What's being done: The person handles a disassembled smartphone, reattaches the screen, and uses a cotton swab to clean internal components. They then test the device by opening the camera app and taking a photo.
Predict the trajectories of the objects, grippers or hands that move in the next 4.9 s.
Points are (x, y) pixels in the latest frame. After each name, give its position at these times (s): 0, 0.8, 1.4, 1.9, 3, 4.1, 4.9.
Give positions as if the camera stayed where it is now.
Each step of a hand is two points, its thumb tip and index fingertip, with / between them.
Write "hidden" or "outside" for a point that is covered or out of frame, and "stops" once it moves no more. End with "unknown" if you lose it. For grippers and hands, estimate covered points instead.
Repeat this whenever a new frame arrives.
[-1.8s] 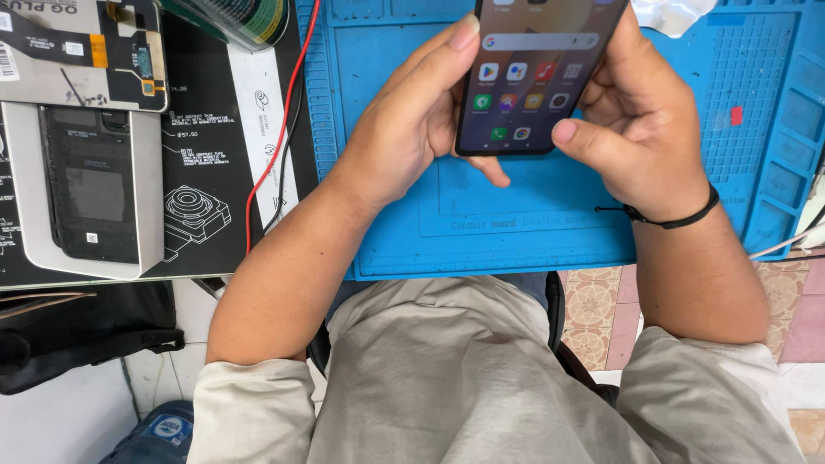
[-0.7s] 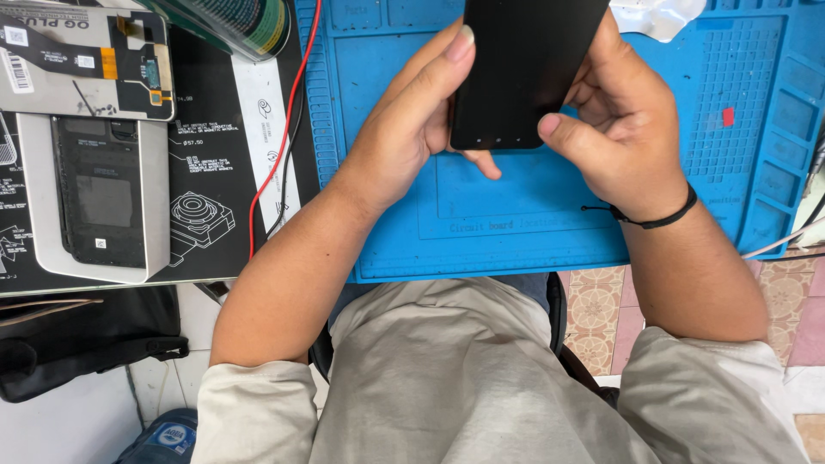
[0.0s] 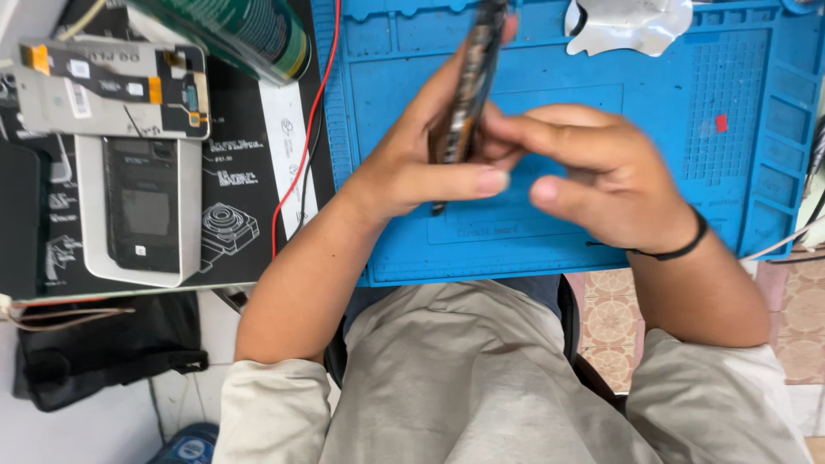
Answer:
black smartphone with exposed back: (472, 88) (524, 152) (533, 157) (535, 153) (532, 156) (533, 149) (540, 128)
left hand: (492, 186)/(493, 35) (454, 246)/(547, 164) (457, 241)/(544, 172) (463, 238)/(531, 199) (486, 233)/(548, 175) (467, 227)/(516, 215) (461, 204)/(531, 216)
right hand: (535, 189)/(516, 118) (598, 122)/(602, 70) (610, 143)/(600, 95) (593, 143)/(581, 104) (572, 158)/(551, 117) (618, 77)/(564, 29) (664, 129)/outside

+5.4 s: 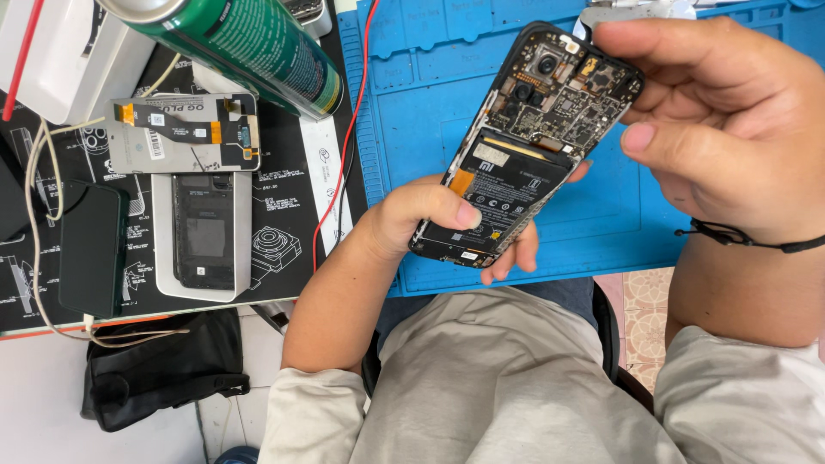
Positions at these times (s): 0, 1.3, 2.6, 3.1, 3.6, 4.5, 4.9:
black smartphone with exposed back: (526, 144) (525, 142) (489, 91) (501, 69) (530, 78) (539, 85) (538, 92)
left hand: (462, 214)/(551, 204) (466, 208)/(557, 192) (494, 180)/(489, 84) (540, 197)/(439, 40) (513, 178)/(465, 55) (503, 172)/(475, 63) (505, 170)/(477, 64)
right hand: (629, 137)/(615, 35) (627, 125)/(612, 25) (517, 184)/(510, 119) (525, 140)/(515, 85) (574, 129)/(562, 45) (557, 162)/(573, 47) (559, 158)/(576, 51)

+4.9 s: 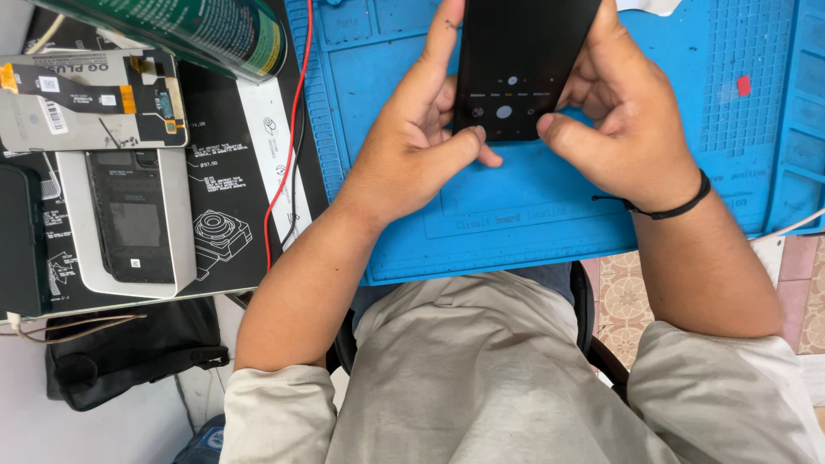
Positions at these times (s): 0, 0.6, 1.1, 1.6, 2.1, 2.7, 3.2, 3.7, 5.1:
black smartphone with exposed back: (525, 39) (524, 45) (527, 45) (530, 45) (532, 40) outside outside outside outside
left hand: (482, 138)/outside (481, 143)/(452, 6) (482, 144)/(453, 5) (483, 145)/(454, 9) (487, 145)/(456, 6) (557, 122)/outside (543, 91)/outside (486, 85)/outside (495, 106)/outside
right hand: (545, 123)/outside (537, 123)/outside (541, 123)/outside (540, 122)/outside (539, 120)/outside outside outside (598, 42)/outside (552, 30)/outside

